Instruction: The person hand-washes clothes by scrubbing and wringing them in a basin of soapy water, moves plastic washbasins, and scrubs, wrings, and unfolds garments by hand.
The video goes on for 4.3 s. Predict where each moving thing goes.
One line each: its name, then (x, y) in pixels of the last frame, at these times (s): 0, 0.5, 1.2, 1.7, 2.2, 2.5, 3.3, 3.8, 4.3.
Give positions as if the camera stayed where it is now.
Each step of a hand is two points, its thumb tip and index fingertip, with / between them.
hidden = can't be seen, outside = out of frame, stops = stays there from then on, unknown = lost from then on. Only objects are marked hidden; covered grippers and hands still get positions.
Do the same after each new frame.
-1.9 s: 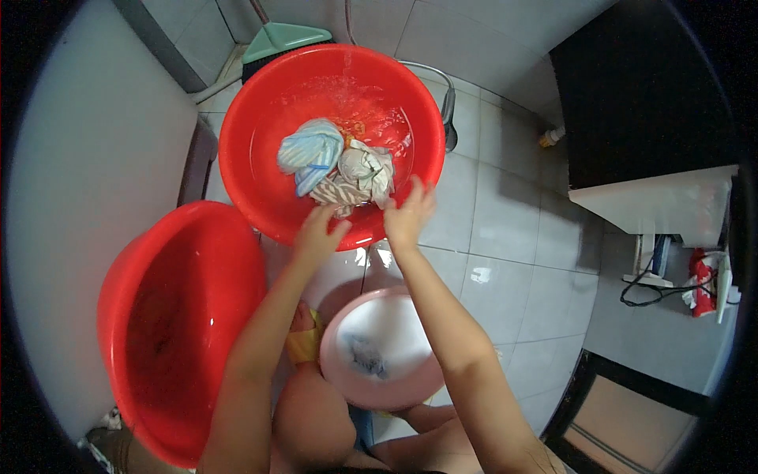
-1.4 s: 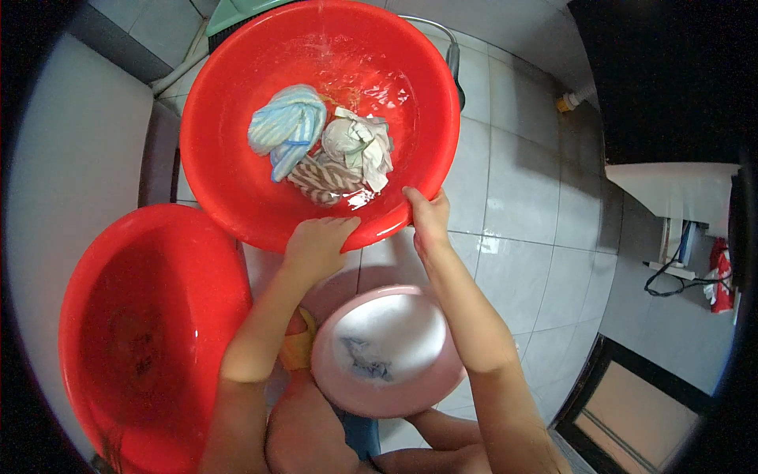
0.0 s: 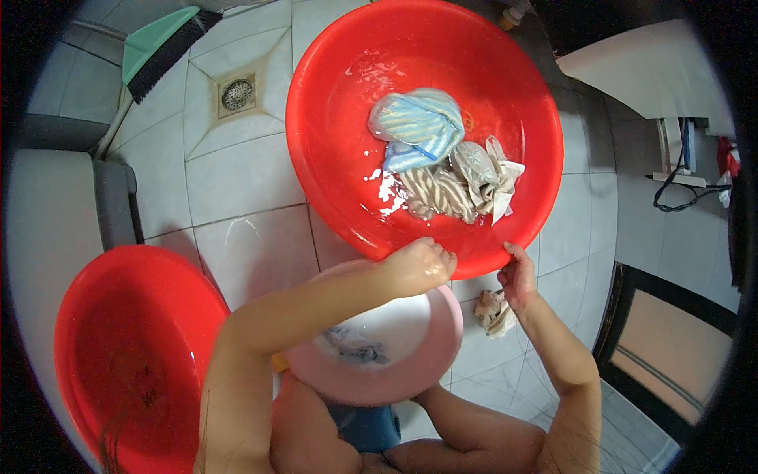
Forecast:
red plastic basin with wet clothes: (424, 140) (439, 132) (481, 152) (481, 152) (481, 152) (481, 152) (481, 152) (481, 152) (477, 158)
red basin with gold heart print: (142, 367) (142, 367) (142, 367) (154, 370) (170, 171) (206, 145) (211, 119) (208, 148) (202, 160)
left hand: (430, 273)/(437, 259) (482, 265)/(498, 227) unknown
right hand: (503, 245)/(500, 246) (513, 245)/(542, 206) unknown

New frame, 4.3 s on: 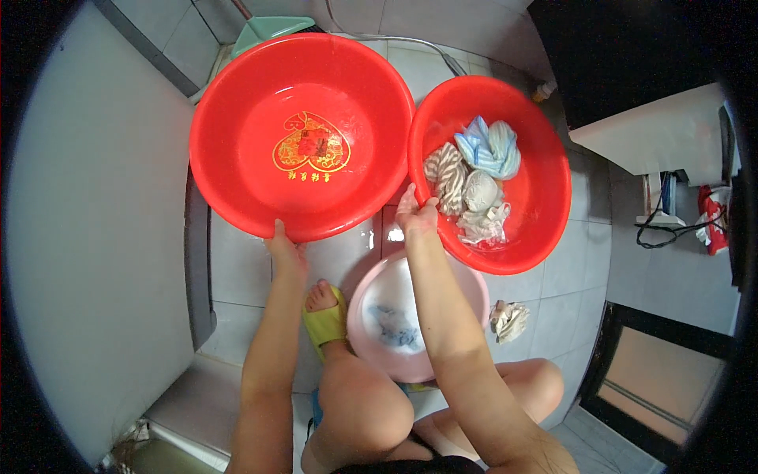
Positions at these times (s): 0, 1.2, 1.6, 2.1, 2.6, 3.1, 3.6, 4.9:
red plastic basin with wet clothes: (489, 175) (502, 190) stops
red basin with gold heart print: (303, 136) (315, 153) stops
light blue underwear: (394, 327) (394, 327) (394, 327) (415, 338) (453, 354) (465, 366) (471, 363) (475, 360)
left hand: (273, 220)/(272, 214) (359, 248)/(366, 246) (399, 306)/(396, 286) (413, 331)/(405, 310) (460, 350)/(454, 344) (487, 350)/(474, 341) (497, 399)/(496, 390) (453, 360)/(454, 339)
right hand: (435, 199)/(412, 187) (452, 255)/(445, 253) (420, 316)/(418, 318) (433, 319)/(415, 322) (452, 319)/(431, 318) (470, 327)/(451, 330) (480, 318)/(460, 325) (474, 352)/(483, 314)

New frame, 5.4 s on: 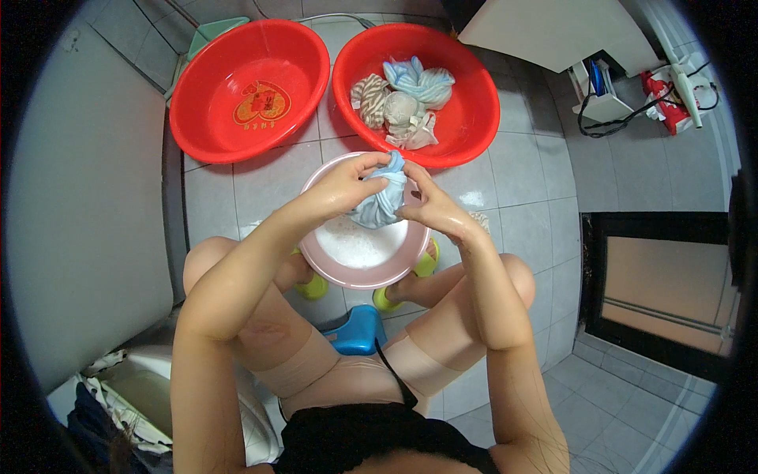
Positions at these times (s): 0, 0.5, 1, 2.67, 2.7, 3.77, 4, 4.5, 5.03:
light blue underwear: (381, 193) (390, 195) (366, 176) (374, 192) (376, 192) (370, 172) (373, 170) (394, 192) (376, 203)
left hand: (384, 184)/(393, 169) (376, 191)/(373, 169) (379, 167)/(384, 148) (376, 166)/(384, 154) (379, 172)/(382, 155) (375, 176)/(382, 164) (364, 176)/(369, 172) (373, 194)/(372, 195) (338, 176)/(350, 184)
right hand: (389, 210)/(393, 166) (406, 172)/(400, 160) (397, 178)/(406, 156) (405, 220)/(402, 211) (400, 215)/(395, 210) (393, 184)/(390, 192) (401, 173)/(400, 177) (424, 158)/(412, 158) (393, 193)/(392, 179)

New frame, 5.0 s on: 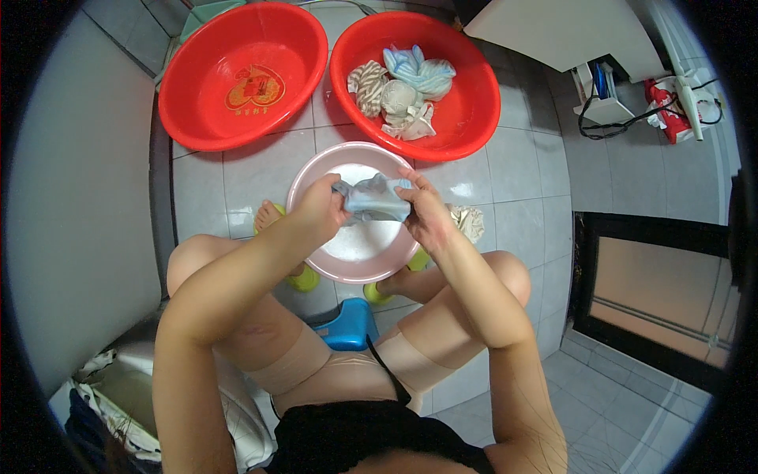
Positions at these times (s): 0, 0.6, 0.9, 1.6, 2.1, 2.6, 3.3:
light blue underwear: (374, 198) (396, 157) (391, 156) (386, 99) (371, 116) (380, 115) hidden
left hand: (335, 168)/(347, 177) (342, 134)/(361, 130) (362, 150)/(378, 148) (345, 74)/(393, 69) (355, 112)/(365, 115) (394, 112)/(391, 87) unknown
right hand: (392, 188)/(391, 174) (432, 159)/(447, 124) (427, 158)/(451, 99) (432, 109)/(433, 80) (397, 138)/(403, 119) (407, 149)/(408, 129) unknown

